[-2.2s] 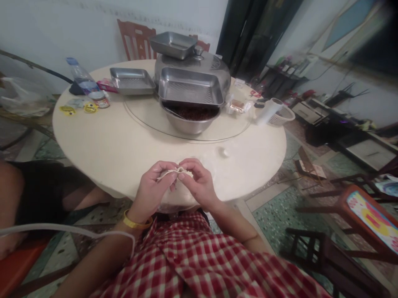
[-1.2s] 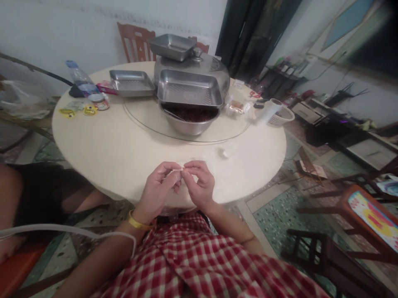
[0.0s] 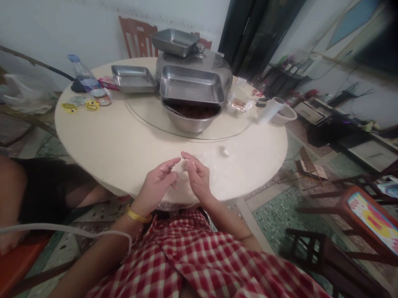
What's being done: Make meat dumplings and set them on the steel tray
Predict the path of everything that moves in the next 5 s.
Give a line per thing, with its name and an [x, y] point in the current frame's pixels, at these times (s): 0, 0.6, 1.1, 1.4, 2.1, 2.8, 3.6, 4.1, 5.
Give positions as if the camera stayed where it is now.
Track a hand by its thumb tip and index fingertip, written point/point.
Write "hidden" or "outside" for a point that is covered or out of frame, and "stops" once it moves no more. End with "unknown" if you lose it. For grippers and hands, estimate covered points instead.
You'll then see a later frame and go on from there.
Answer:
folded white dumpling: [180, 168] [192, 157] [199, 147] [197, 147] [156, 174] [125, 184] [134, 178] [134, 176] [136, 175]
rectangular steel tray: [134, 79] [134, 79] [133, 76] [123, 92] [109, 167] [118, 167] stops
left hand: [179, 174]/[179, 161] [140, 141]/[147, 141] [145, 93]/[143, 91] [120, 109]/[121, 112] [93, 209]/[99, 207] [123, 180]/[130, 173] [132, 177]/[128, 174] [132, 173]/[128, 171] [132, 172]/[134, 170]
right hand: [187, 163]/[181, 157] [195, 153]/[193, 150] [204, 143]/[201, 142] [203, 144]/[200, 142] [156, 167]/[153, 164] [124, 184]/[115, 174] [142, 183]/[133, 166] [140, 179]/[132, 163] [134, 182]/[135, 159]

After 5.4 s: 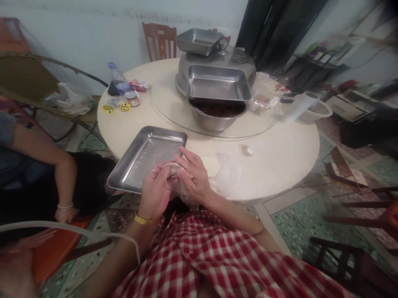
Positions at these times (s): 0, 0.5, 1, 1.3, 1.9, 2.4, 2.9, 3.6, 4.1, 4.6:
folded white dumpling: [173, 169] [173, 164] [154, 137] [172, 138] [176, 141] [176, 141] [180, 139] [177, 140] stops
left hand: [174, 165]/[172, 163] [170, 162]/[171, 158] [151, 135]/[152, 131] [171, 136]/[170, 134] [176, 142]/[175, 137] [172, 138]/[173, 139] [179, 136]/[180, 138] [171, 139]/[170, 140] [167, 140]/[170, 140] [168, 138]/[168, 140]
right hand: [177, 172]/[172, 156] [182, 172]/[179, 155] [229, 156]/[227, 145] [238, 153]/[236, 144] [241, 154]/[238, 146] [239, 156]/[237, 149] [241, 156]/[238, 150] [248, 158]/[245, 151] [247, 159]/[244, 152] [246, 159]/[243, 153]

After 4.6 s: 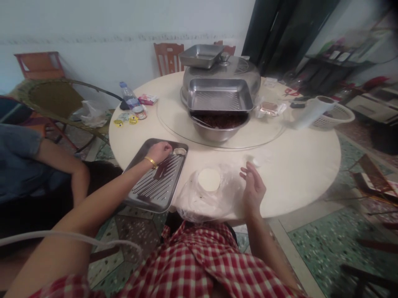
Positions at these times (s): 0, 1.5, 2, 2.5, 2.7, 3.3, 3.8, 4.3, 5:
left hand: [170, 150]/[171, 151] [178, 149]/[179, 148] [181, 149]/[182, 149] [183, 150]/[184, 151] [183, 152]/[185, 150] [184, 153]/[185, 151] [172, 152]/[172, 152] [176, 152]/[172, 154] [177, 151]/[176, 148]

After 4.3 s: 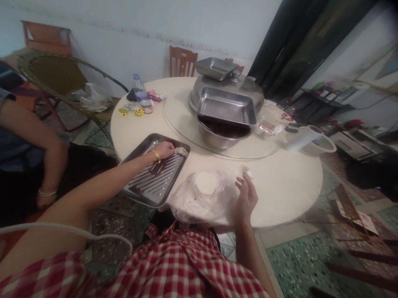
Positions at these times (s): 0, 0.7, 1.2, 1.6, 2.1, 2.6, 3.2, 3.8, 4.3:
left hand: [177, 151]/[172, 152] [179, 150]/[178, 147] [183, 148]/[182, 150] [183, 148]/[183, 150] [181, 148]/[181, 149] [186, 150]/[185, 152] [207, 181]/[206, 183] [185, 205]/[191, 198] [186, 206]/[189, 201]
right hand: [245, 182]/[243, 175] [244, 182]/[243, 175] [244, 182]/[243, 175] [244, 182]/[243, 175] [244, 182]/[243, 175] [241, 182]/[240, 176] [233, 192]/[231, 183] [212, 192]/[208, 186] [208, 193]/[205, 188]

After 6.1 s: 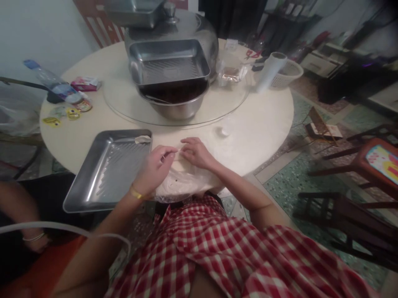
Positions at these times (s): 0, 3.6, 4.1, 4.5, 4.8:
round dumpling wrapper: [179, 156] hidden [149, 144] stops
metal spoon: [157, 100] [179, 93] [184, 84] stops
right hand: [180, 153]/[180, 154] [175, 84]/[176, 93] [197, 72]/[192, 76] [180, 83]/[184, 89] [180, 66]/[182, 74]

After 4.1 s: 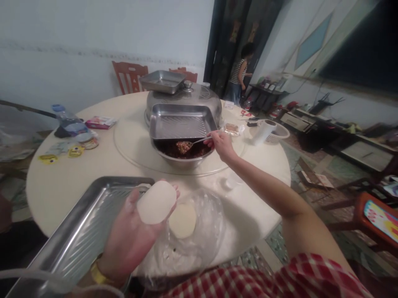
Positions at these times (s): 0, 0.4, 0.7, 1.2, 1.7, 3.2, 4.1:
round dumpling wrapper: [157, 202] [160, 202] [158, 203] [162, 199] [162, 217] [147, 236] [157, 222]
metal spoon: [198, 142] [196, 145] [197, 142] [196, 142] [183, 196] [159, 223] [175, 215]
left hand: [143, 190]/[162, 182] [148, 191]/[165, 182] [142, 193]/[161, 183] [150, 188]/[167, 181] [142, 200]/[170, 191] [148, 222]/[150, 218] [142, 206]/[161, 196]
right hand: [211, 134]/[207, 137] [195, 141]/[199, 146] [197, 128]/[198, 135] [213, 124]/[211, 133] [210, 182]/[202, 186] [194, 224]/[182, 225] [213, 209]/[200, 213]

